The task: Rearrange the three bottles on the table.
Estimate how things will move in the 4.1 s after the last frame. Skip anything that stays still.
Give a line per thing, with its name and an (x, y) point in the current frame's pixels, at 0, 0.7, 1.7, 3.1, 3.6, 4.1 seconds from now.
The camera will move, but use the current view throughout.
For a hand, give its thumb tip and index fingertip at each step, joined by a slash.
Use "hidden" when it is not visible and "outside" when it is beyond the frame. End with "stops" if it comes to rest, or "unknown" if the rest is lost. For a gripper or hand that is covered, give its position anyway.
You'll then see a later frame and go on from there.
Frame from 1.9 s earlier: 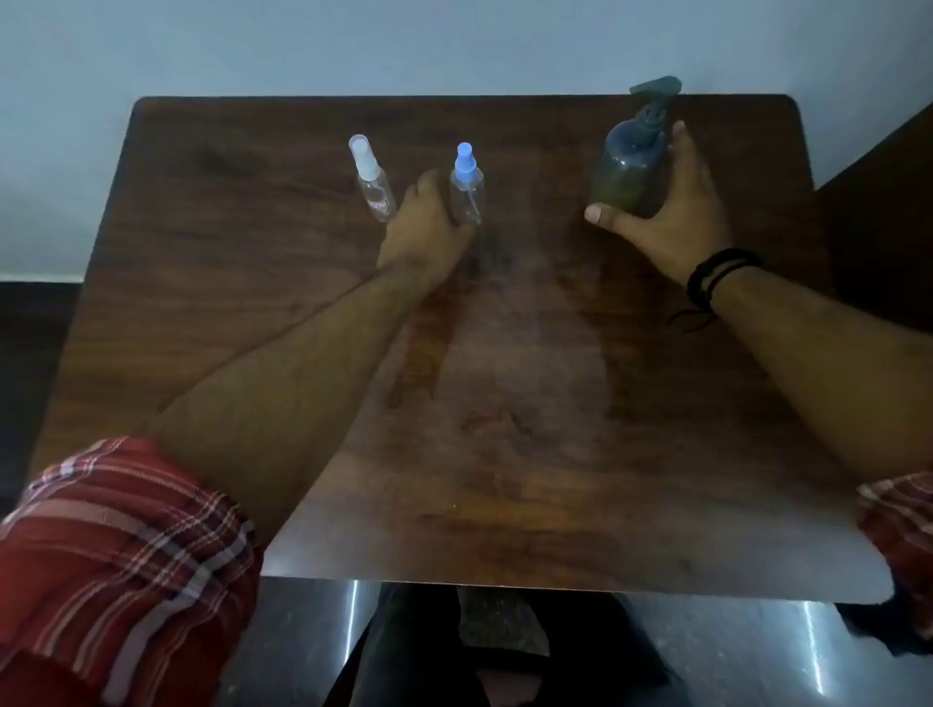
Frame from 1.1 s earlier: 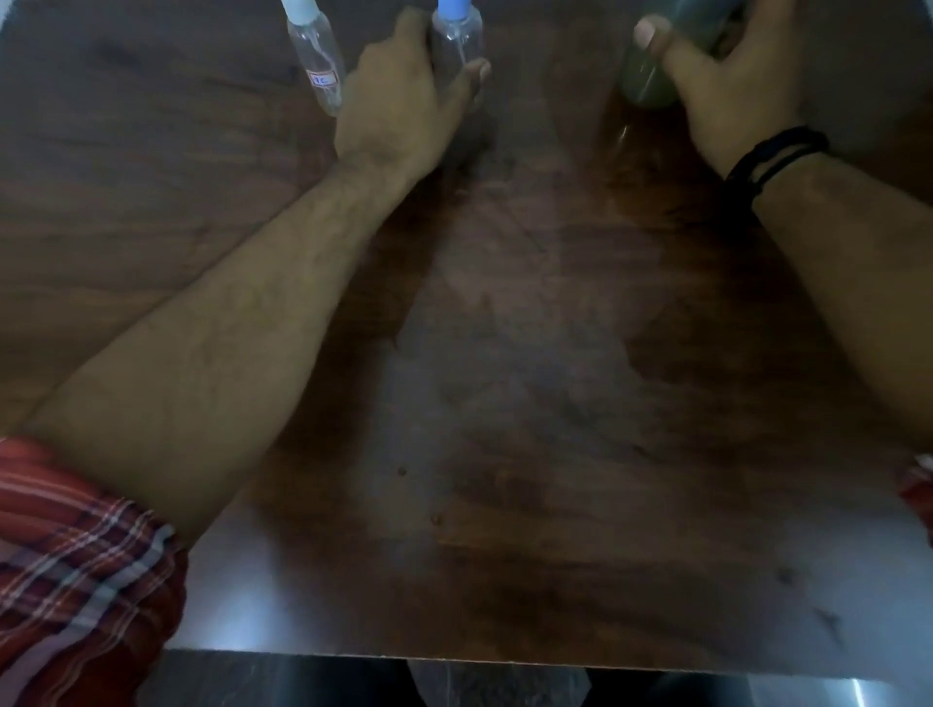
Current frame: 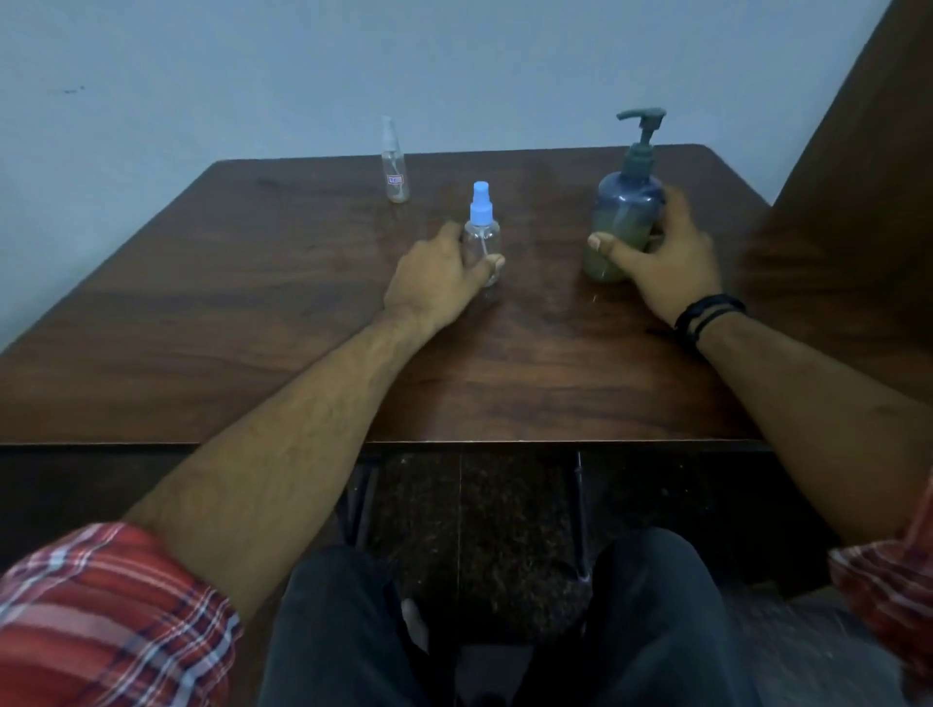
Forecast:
small labeled spray bottle with white cap: (394, 163) (394, 163) (394, 163) (352, 207) (339, 235) (341, 240)
left hand: (498, 254)/(464, 249) (502, 281)/(464, 265) (393, 198)/(371, 186) (373, 237)/(353, 235) (366, 275)/(339, 268) (367, 278)/(325, 247)
right hand: (593, 237)/(644, 185) (597, 254)/(652, 200) (591, 259)/(647, 203) (598, 255)/(654, 201) (605, 251)/(659, 196) (699, 199)/(769, 159)

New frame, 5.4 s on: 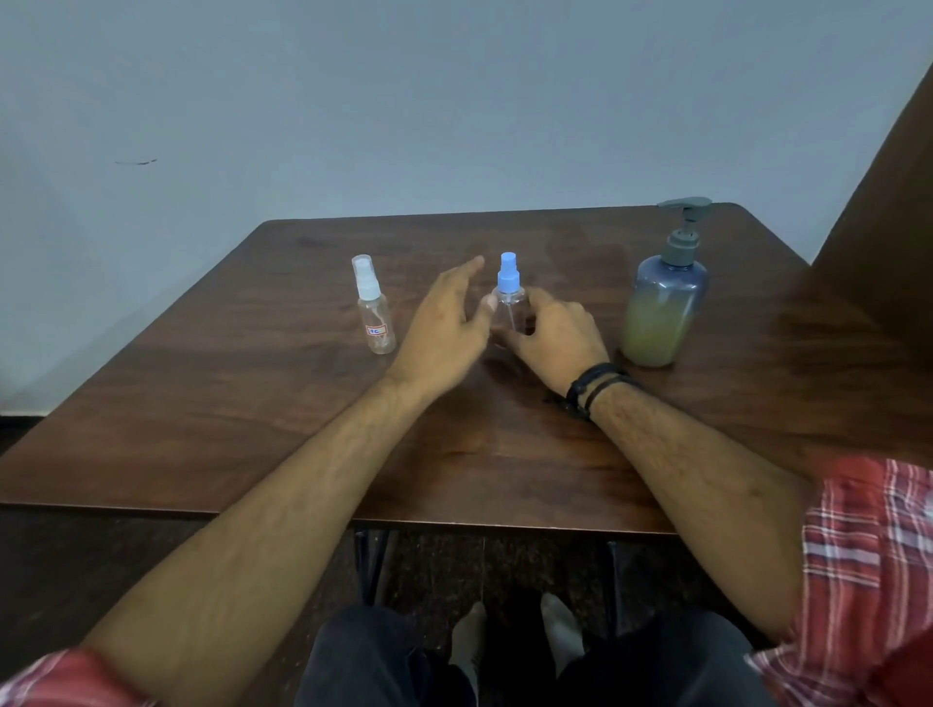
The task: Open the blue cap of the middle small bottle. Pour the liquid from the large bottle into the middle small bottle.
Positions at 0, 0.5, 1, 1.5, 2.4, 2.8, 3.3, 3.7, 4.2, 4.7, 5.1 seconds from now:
blue spray cap with dip tube: (507, 273) (508, 268) (508, 270) (509, 262) (455, 303) (470, 327) (474, 334) stops
large pump dispenser bottle: (665, 300) (665, 300) (665, 300) (665, 300) (665, 300) (665, 300) (665, 300) (665, 300) (665, 300) (665, 300) (626, 305)
left hand: (493, 296)/(482, 258) (522, 284)/(506, 263) (504, 285)/(496, 263) (537, 264)/(500, 264) (472, 295)/(459, 294) (484, 322)/(464, 317) (491, 329)/(470, 315) (513, 330)/(492, 301) (517, 327)/(497, 307) (523, 328)/(499, 307) (525, 330)/(502, 297)
right hand: (487, 322)/(515, 297) (486, 323)/(518, 304) (485, 322)/(515, 305) (483, 323)/(517, 304) (489, 320)/(513, 299) (498, 319)/(513, 291) (504, 316)/(520, 276) (502, 296)/(539, 256) (548, 323)/(566, 274) (621, 290)/(720, 182) (583, 311)/(612, 184)

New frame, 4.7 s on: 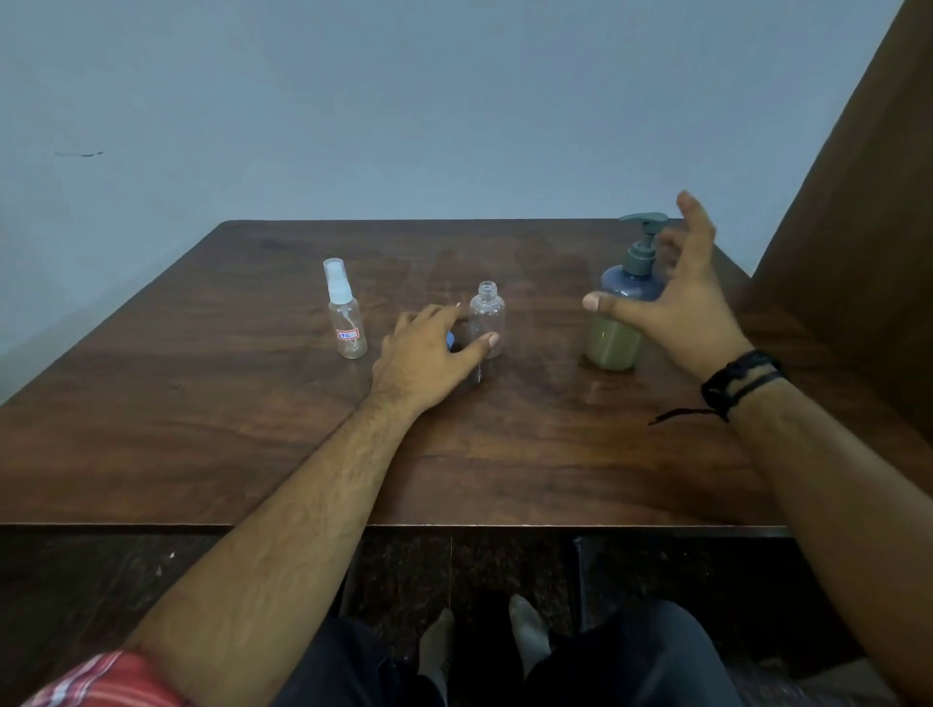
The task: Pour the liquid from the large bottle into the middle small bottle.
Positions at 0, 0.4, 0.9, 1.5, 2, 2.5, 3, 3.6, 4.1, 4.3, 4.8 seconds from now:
large pump dispenser bottle: (624, 308) (592, 311) (564, 328) (556, 329) (556, 323) stops
left hand: (494, 333)/(470, 312) (497, 335)/(473, 303) (499, 334)/(473, 305) (499, 335)/(472, 305) (497, 328)/(470, 291) stops
right hand: (587, 297)/(675, 199) (552, 317)/(579, 198) (535, 337)/(509, 233) (524, 349)/(479, 259) (524, 334)/(492, 261) (524, 330)/(501, 255) stops

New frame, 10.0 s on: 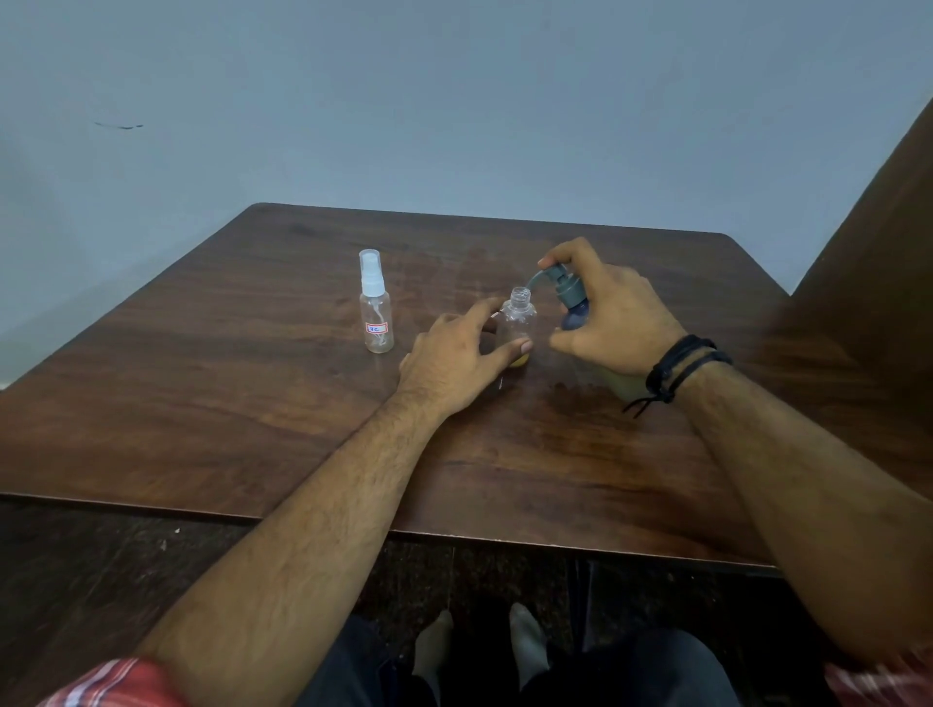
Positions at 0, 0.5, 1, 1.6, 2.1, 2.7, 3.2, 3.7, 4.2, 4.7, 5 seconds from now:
left hand: (533, 337)/(502, 294) (532, 337)/(502, 295) (531, 336)/(504, 296) (529, 337)/(504, 298) (529, 336)/(504, 296) (529, 337)/(503, 296) (529, 337)/(505, 297) (530, 338)/(504, 296) (529, 336)/(503, 295) (531, 336)/(503, 295) (526, 316)/(503, 280)

